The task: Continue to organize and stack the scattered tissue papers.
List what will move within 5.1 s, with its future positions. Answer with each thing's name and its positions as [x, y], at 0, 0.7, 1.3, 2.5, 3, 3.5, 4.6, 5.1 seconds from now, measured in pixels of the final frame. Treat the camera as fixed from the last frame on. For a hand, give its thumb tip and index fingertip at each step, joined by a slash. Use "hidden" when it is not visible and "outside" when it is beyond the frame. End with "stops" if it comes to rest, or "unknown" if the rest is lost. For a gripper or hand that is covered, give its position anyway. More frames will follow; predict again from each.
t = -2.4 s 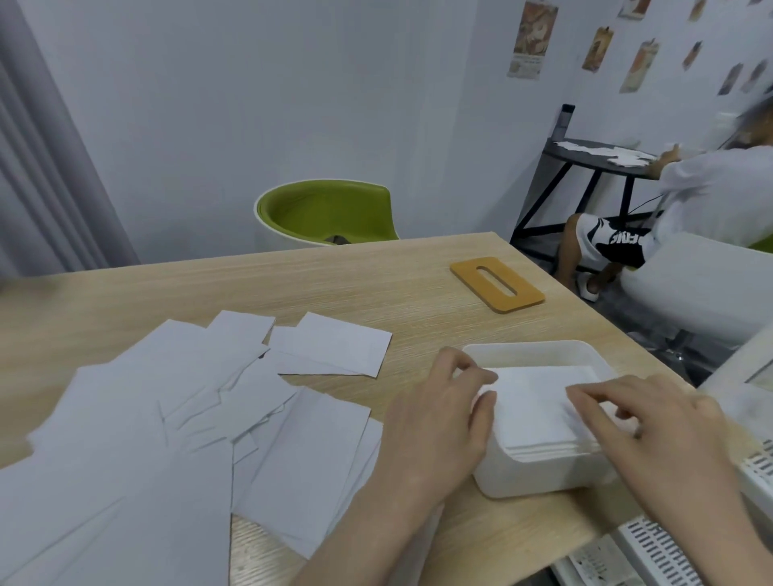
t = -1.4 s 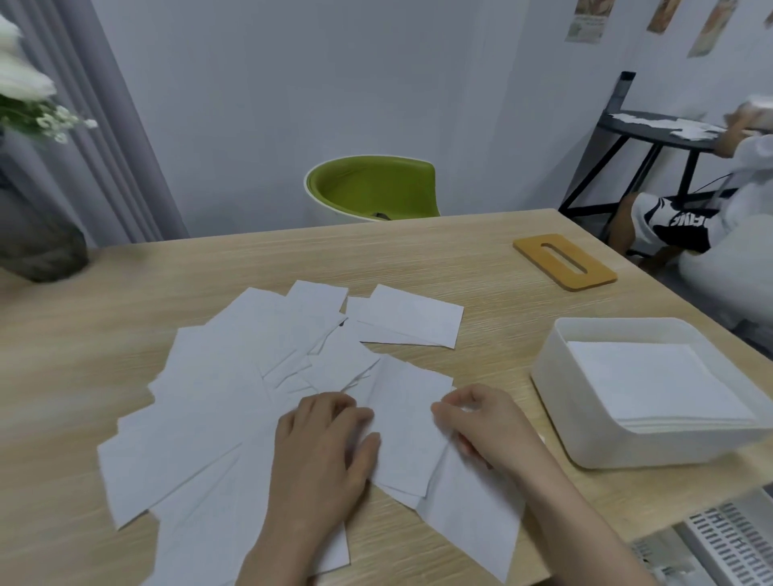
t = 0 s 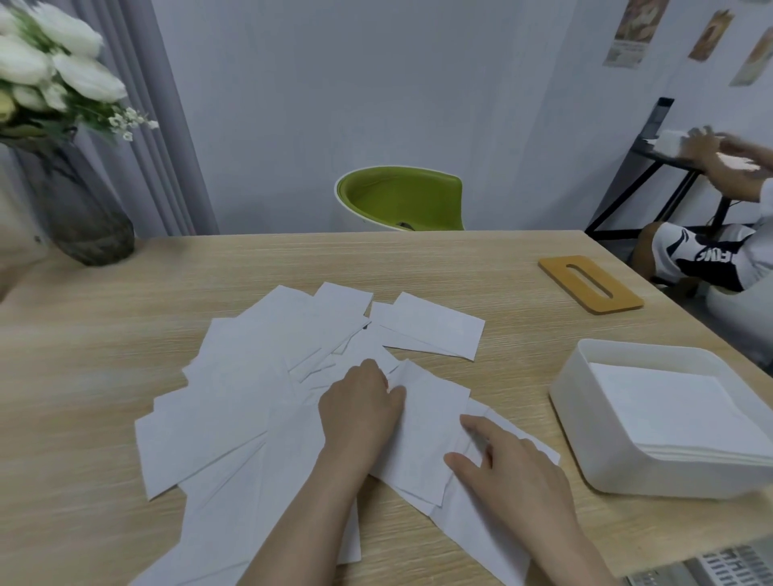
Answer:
stack of white tissues: [423, 433] [424, 423] [396, 416] [367, 420] [368, 419] [363, 415] [361, 416] [355, 415]
white folded tissue: [489, 507] [489, 507] [489, 507] [487, 489] [488, 488] [469, 472] [474, 410] [391, 418]
left hand: [388, 380]/[379, 382] [404, 372]/[399, 382] [361, 377]/[361, 380] [338, 406]/[349, 389] [338, 406]/[347, 389] [333, 404]/[340, 387] [325, 397]/[340, 386] [323, 391]/[344, 382]
right hand: [448, 442]/[458, 402] [432, 429]/[453, 380] [415, 426]/[414, 408] [460, 441]/[473, 390] [458, 449]/[455, 448] [475, 415]/[475, 425] [493, 407]/[490, 415] [409, 409]/[406, 410]

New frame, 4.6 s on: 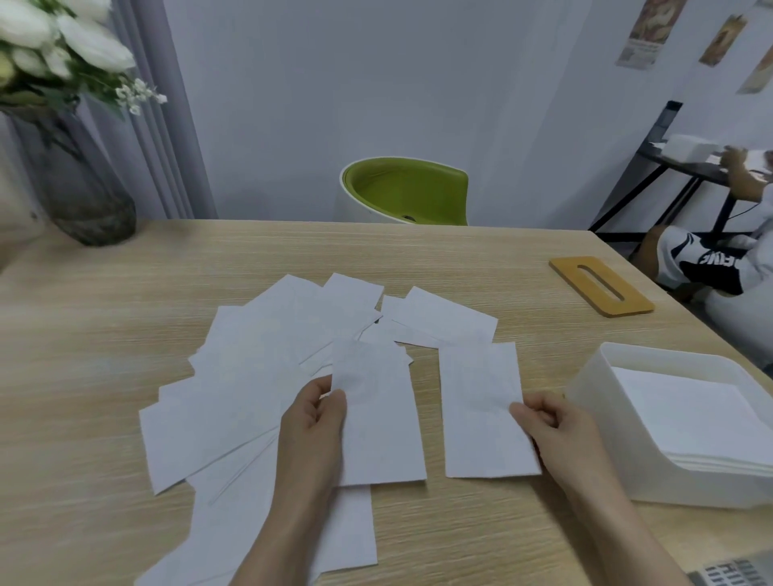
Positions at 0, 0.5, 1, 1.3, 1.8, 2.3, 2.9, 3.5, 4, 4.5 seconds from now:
white folded tissue: [486, 410] [401, 415] hidden hidden hidden hidden hidden hidden hidden hidden
white folded tissue: [449, 317] [449, 317] [449, 317] [449, 317] [447, 317] [485, 398] [493, 438] [476, 437] [477, 439] [461, 405]
white folded tissue: [399, 326] hidden hidden hidden [404, 323] [445, 385] [448, 388] [496, 449] stops
left hand: [340, 392]/[356, 382] [338, 387]/[362, 378] [333, 385]/[360, 377] [359, 390]/[360, 376] [337, 390]/[349, 374] stops
right hand: [510, 409]/[507, 416] [427, 408]/[423, 409] [413, 408]/[414, 411] [412, 406]/[414, 408] [447, 350]/[453, 331] [465, 442]/[465, 423] [486, 432]/[508, 416] [474, 432]/[487, 408] [502, 413]/[495, 419] [484, 380]/[484, 386]

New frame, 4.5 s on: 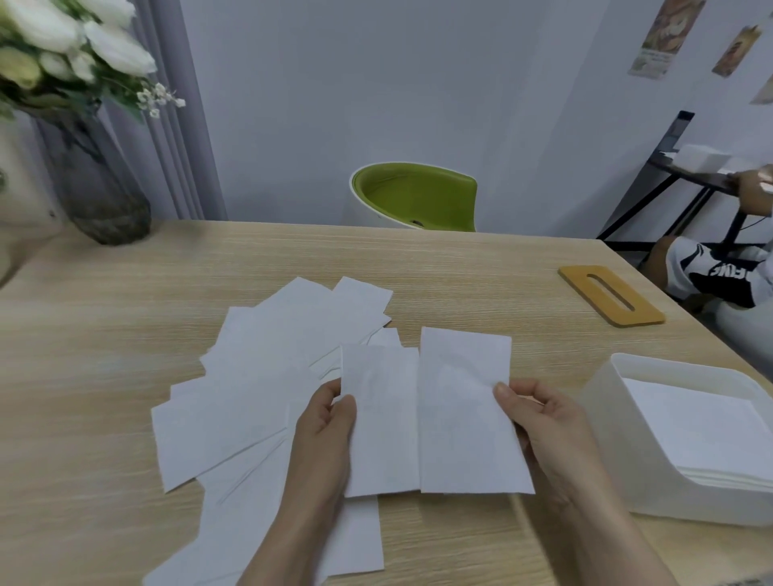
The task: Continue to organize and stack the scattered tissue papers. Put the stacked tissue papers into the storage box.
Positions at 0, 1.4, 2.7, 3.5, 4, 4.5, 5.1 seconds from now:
stack of white tissues: [384, 419] [411, 428] [485, 397] [479, 419] [503, 400] [690, 407] [731, 433]
left hand: [349, 397]/[368, 384] [392, 397]/[403, 375] [431, 409]/[438, 373] [427, 408]/[440, 398] [423, 382]/[419, 360] [600, 380]/[613, 363] [654, 406]/[668, 399]
right hand: [493, 387]/[492, 394] [423, 408]/[451, 366] [518, 414]/[539, 350] [510, 436]/[515, 400] [553, 412]/[548, 406] [761, 409]/[753, 400] outside/[770, 426]

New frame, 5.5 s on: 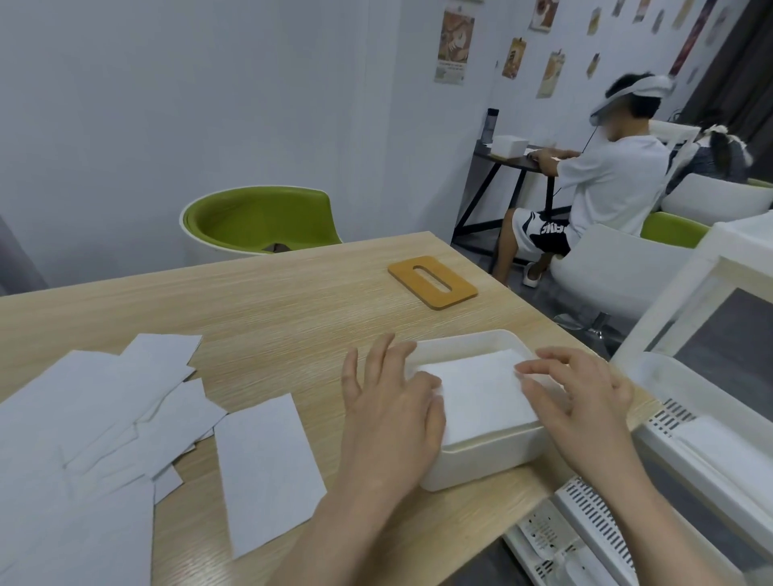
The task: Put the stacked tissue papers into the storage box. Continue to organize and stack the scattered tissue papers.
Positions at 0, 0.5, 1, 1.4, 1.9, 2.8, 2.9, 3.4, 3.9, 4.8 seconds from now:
white plastic storage box: [483, 417] [474, 404] [467, 401] [464, 401] [460, 402] [422, 394] stops
stack of white tissues: [478, 394] [470, 398] [463, 395] [460, 395] [452, 396] [397, 388] stops
white folded tissue: [268, 471] [268, 471] [268, 471] [268, 471] [268, 471] [268, 471] [268, 471] [268, 471] [244, 471] [179, 501]
left hand: [435, 386]/[441, 382] [495, 459]/[457, 420] [467, 444]/[441, 418] [462, 440]/[432, 425] [453, 434]/[419, 433] [332, 461]/[330, 424] [276, 475]/[281, 438] [43, 531]/[50, 497] [26, 552]/[54, 516] [140, 510]/[161, 478]
right hand: [525, 381]/[514, 377] [512, 397]/[484, 401] [503, 394]/[473, 402] [498, 406]/[469, 409] [490, 415]/[466, 423] [394, 410]/[385, 388] [354, 422]/[339, 395] [189, 500]/[164, 476] [236, 458]/[276, 399] [225, 480]/[200, 450]

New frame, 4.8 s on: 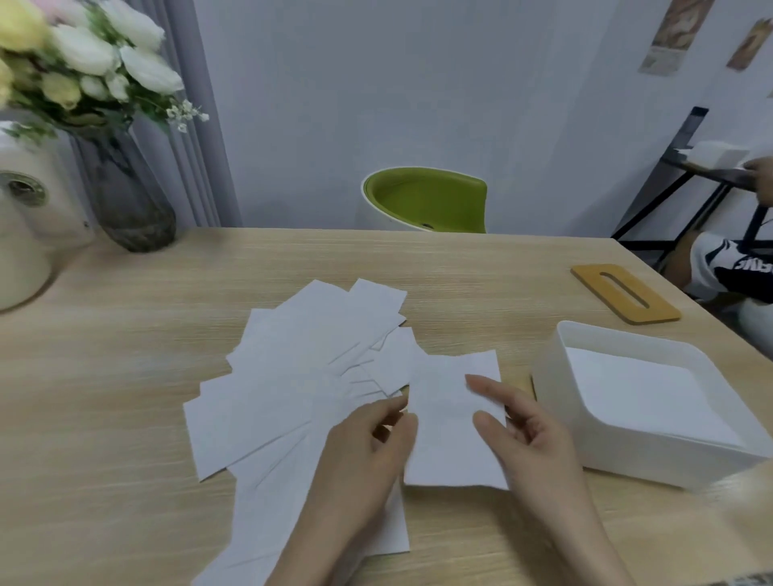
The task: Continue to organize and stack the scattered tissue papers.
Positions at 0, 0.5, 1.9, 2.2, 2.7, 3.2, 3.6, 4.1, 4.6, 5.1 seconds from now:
white folded tissue: [454, 419] [377, 424] [288, 407] [308, 412] [299, 416] [318, 412] [315, 416] [279, 414] [267, 403] [289, 406]
white folded tissue: [362, 489] [362, 489] [398, 458] [411, 462] [359, 419] hidden hidden hidden hidden hidden
white folded tissue: [393, 359] [393, 359] [393, 359] [393, 359] [393, 359] [393, 359] [393, 359] [386, 361] [367, 365] [414, 405]
white folded tissue: hidden hidden hidden hidden hidden hidden hidden [364, 415] [360, 412] [405, 422]
left hand: [412, 416]/[425, 397] [356, 409]/[372, 407] [267, 399]/[263, 378] [288, 402]/[291, 387] [279, 398]/[298, 389] [284, 393]/[296, 382] [282, 390]/[285, 375] [235, 400]/[239, 372] [228, 392]/[225, 369] [250, 392]/[248, 369]
right hand: [473, 417]/[465, 385] [397, 432]/[386, 397] [406, 433]/[416, 411] [420, 441]/[414, 429] [378, 395]/[378, 398] [339, 386]/[343, 394] [335, 389]/[339, 394] [325, 371]/[336, 324] [352, 351]/[355, 352] [441, 444]/[426, 434]

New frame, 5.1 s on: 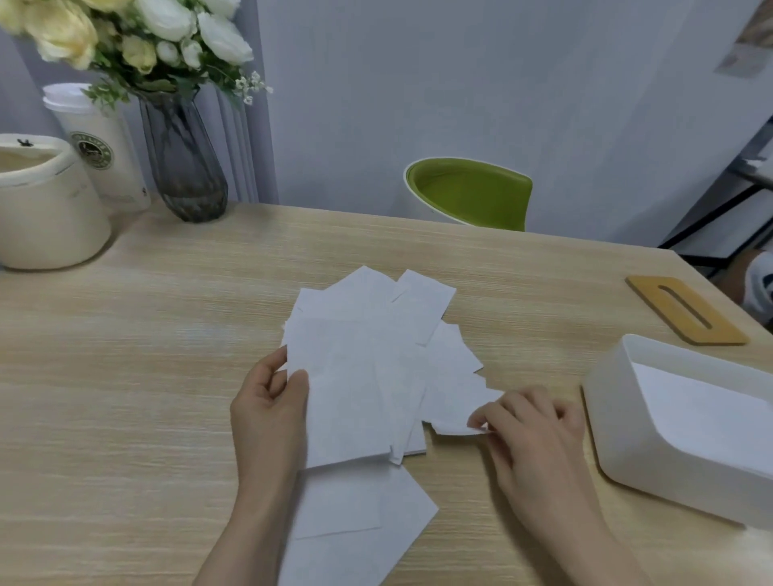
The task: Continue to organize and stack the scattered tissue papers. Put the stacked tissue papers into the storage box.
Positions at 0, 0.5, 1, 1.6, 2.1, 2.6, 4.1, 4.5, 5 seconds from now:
white folded tissue: [339, 391] [378, 396] [376, 403] [380, 402] [396, 397] [392, 399] [424, 400] [428, 410] [449, 394]
white folded tissue: [461, 405] [466, 424] [456, 411] [470, 395] [397, 387] hidden hidden hidden hidden
white folded tissue: [465, 423] [536, 480] stops
left hand: [301, 372]/[301, 350] [343, 374]/[343, 352] [342, 378]/[341, 354] [348, 381]/[349, 357] [349, 383]/[358, 358] [353, 377]/[356, 354] [391, 396]/[387, 358] [388, 406]/[382, 363] [386, 375]/[382, 353]
right hand: [487, 447]/[475, 436] [470, 435]/[474, 424] [442, 402]/[464, 386] [498, 372]/[499, 388] [431, 383]/[428, 389] [422, 391]/[420, 397] [451, 418]/[459, 392] [465, 418]/[465, 400] [515, 405]/[519, 394]

